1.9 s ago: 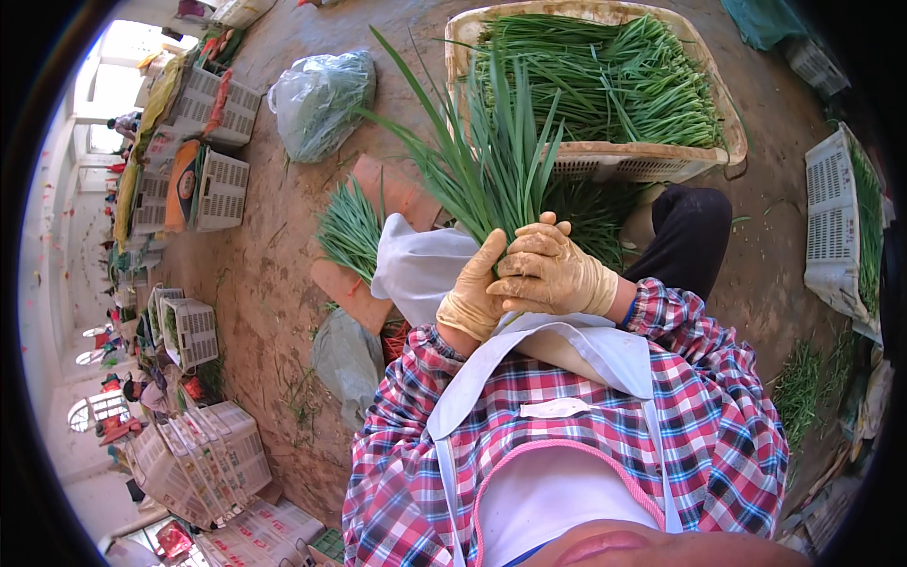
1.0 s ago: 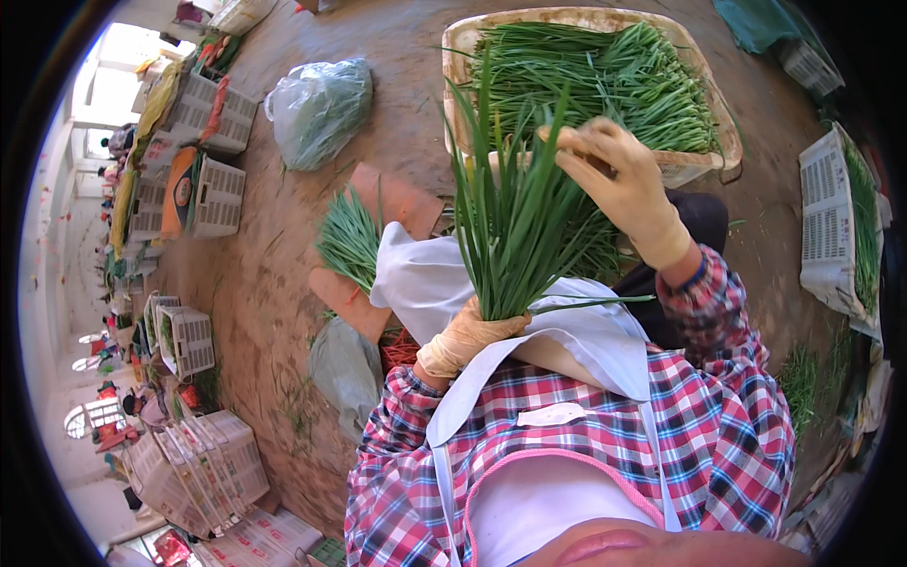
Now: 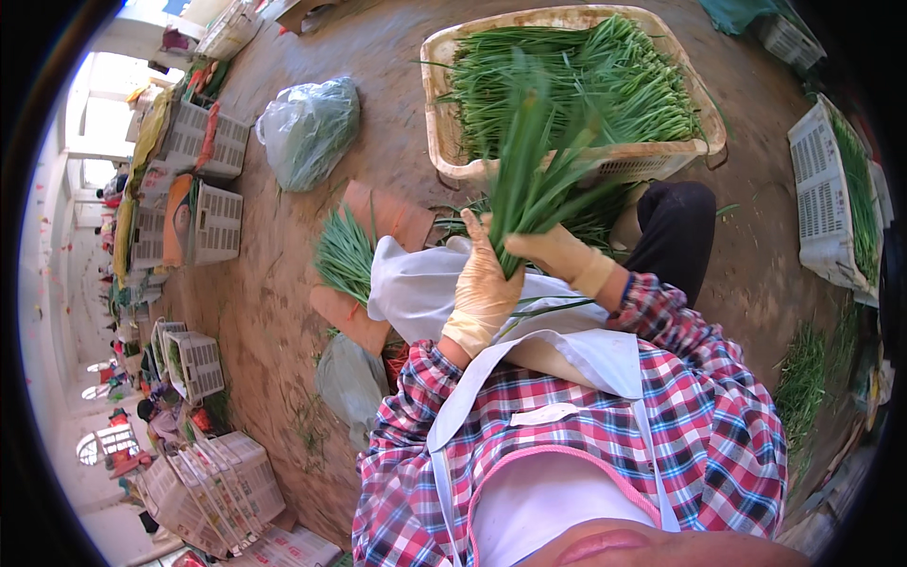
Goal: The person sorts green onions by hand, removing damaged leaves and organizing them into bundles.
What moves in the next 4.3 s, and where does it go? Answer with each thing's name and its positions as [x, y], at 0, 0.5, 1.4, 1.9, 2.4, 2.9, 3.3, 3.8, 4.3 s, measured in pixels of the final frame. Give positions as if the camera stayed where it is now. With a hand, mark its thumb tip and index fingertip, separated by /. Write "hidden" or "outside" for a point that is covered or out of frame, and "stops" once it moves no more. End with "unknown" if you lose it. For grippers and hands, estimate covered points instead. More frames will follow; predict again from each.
bunch of green onions: [527, 191] [504, 199] [451, 206] [448, 214] [448, 213] [434, 223] [433, 225] [472, 229] [492, 222]
left hand: [520, 262]/[461, 214] [533, 308]/[540, 273] [527, 295]/[519, 268] [479, 262]/[491, 233] [509, 274]/[508, 267] [473, 261]/[478, 234] [459, 298]/[477, 264] [518, 327]/[519, 308] [532, 326]/[529, 303]
right hand: [509, 247]/[495, 213] [492, 246]/[471, 214] [496, 237]/[499, 238] [531, 280]/[516, 266] [521, 259]/[527, 242] [524, 291]/[513, 283] [561, 221]/[559, 223] [522, 248]/[510, 211] [531, 182]/[529, 173]

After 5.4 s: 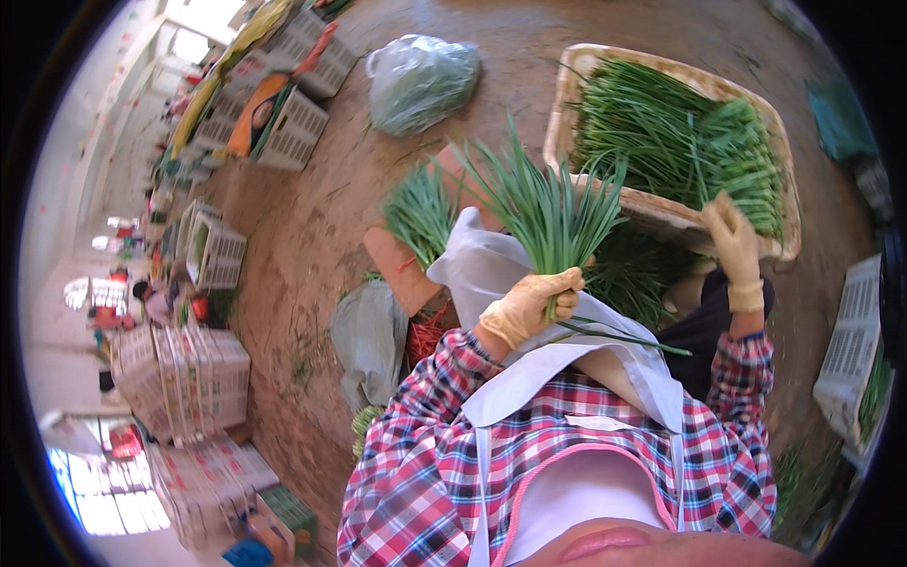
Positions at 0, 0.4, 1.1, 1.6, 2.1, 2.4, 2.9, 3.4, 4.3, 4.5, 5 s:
bunch of green onions: [556, 227] [614, 196] [428, 219] [439, 169] stops
bunch of green onions: hidden hidden hidden hidden hidden hidden hidden [643, 176] [645, 177] [634, 169] [648, 150]
left hand: [575, 274]/[585, 273] [624, 289]/[621, 269] [436, 261]/[431, 259] [424, 241]/[404, 242] [529, 171]/[526, 163] [562, 155]/[562, 149] [579, 147]/[578, 145] [572, 141]/[580, 150] [565, 129]/[573, 137] [563, 126]/[571, 132] [619, 173]/[623, 143]
right hand: [702, 211]/[700, 202] [598, 211]/[579, 195] [640, 213]/[632, 212] [664, 224]/[662, 225] [698, 196]/[700, 193] [777, 183]/[770, 180] [662, 188]/[654, 140] [616, 190]/[594, 145] [606, 172]/[590, 153] [604, 172]/[593, 146] [643, 158]/[634, 118]

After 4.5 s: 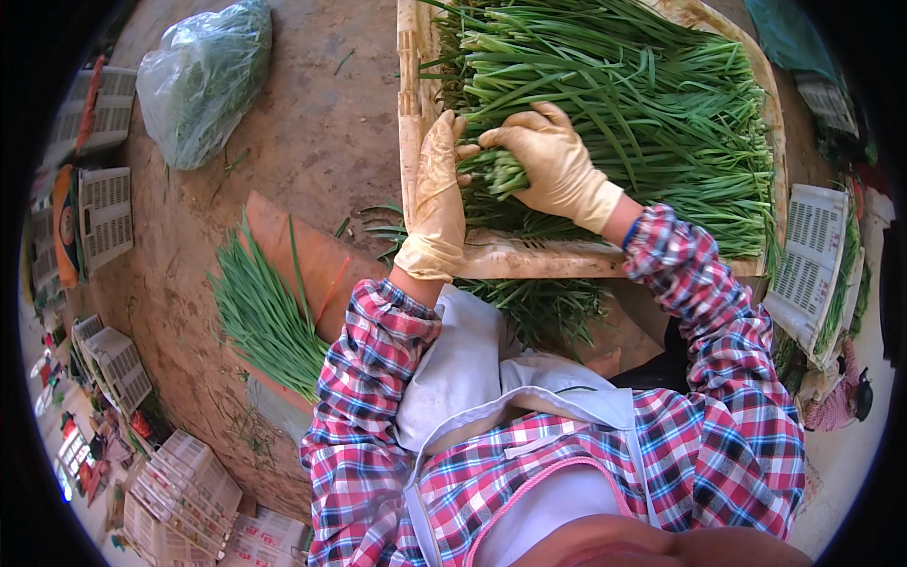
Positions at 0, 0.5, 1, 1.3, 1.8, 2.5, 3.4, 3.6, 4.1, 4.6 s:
bunch of green onions: [567, 170] [602, 163] [744, 198] [776, 232] [741, 327] [698, 298] [730, 292] [664, 289] [588, 300] [609, 287]
left hand: [443, 127]/[450, 115] [556, 204]/[556, 145] [502, 136]/[527, 97] [493, 119]/[498, 77] [542, 206]/[576, 183] [550, 322]/[569, 286] [441, 245]/[445, 220] [463, 281]/[468, 246] [551, 315]/[520, 255] [308, 302]/[292, 274]
right hand: [516, 173]/[496, 141] [587, 165]/[584, 112] [791, 200]/[819, 161] [850, 274]/[879, 240] [815, 363]/[857, 343] [824, 318]/[844, 285] [832, 310]/[854, 275] [642, 276]/[625, 194] [554, 285]/[547, 260] [583, 257]/[559, 202]

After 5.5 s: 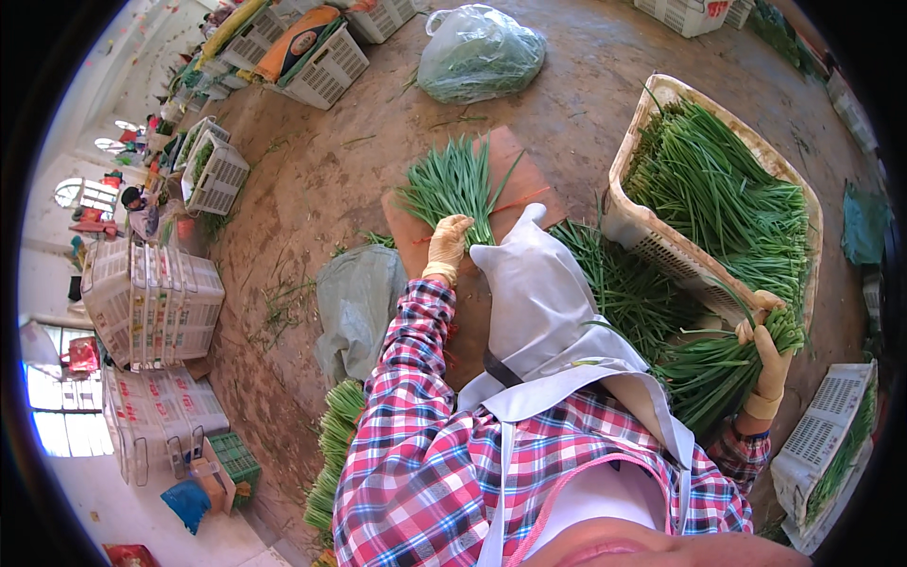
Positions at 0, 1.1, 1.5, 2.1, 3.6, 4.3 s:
bunch of green onions: [723, 369] [722, 369] [734, 353] [714, 303] [591, 283] [595, 293]
left hand: [466, 230]/[473, 220] [463, 224]/[467, 217] [618, 272]/[629, 211] [693, 327]/[713, 277] [555, 355]/[576, 339] [568, 366]/[578, 349]
right hand: [757, 329]/[763, 292] [747, 332]/[755, 298] [771, 324]/[788, 289] [685, 296]/[732, 234] [692, 318]/[678, 302] [700, 314]/[684, 298]

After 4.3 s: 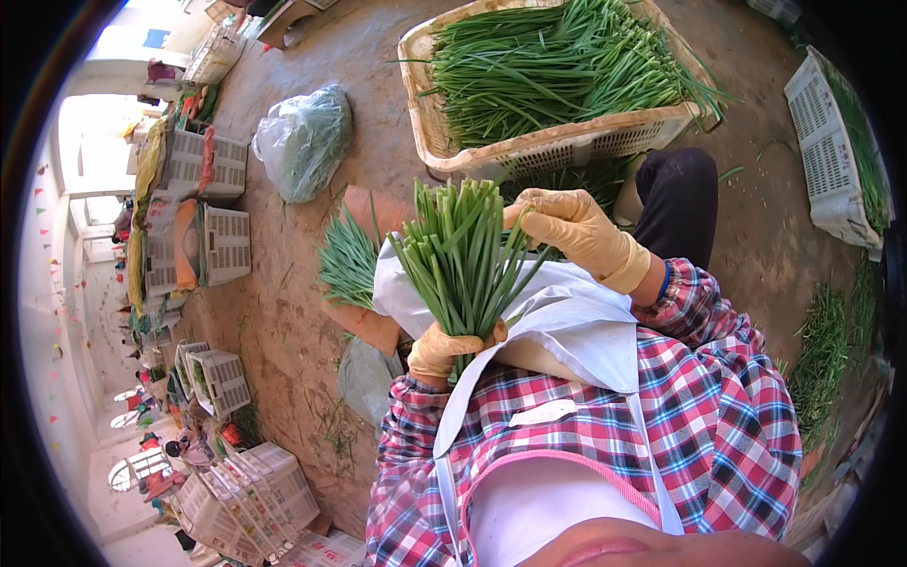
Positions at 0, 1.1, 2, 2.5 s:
bunch of green onions: [461, 269] [448, 278] stops
left hand: [480, 345]/[495, 318] [457, 352]/[475, 328] [449, 358]/[463, 321] [457, 350]/[471, 317]
right hand: [528, 215]/[504, 215] [518, 214]/[501, 211] [540, 164]/[529, 163] [515, 206]/[498, 218]

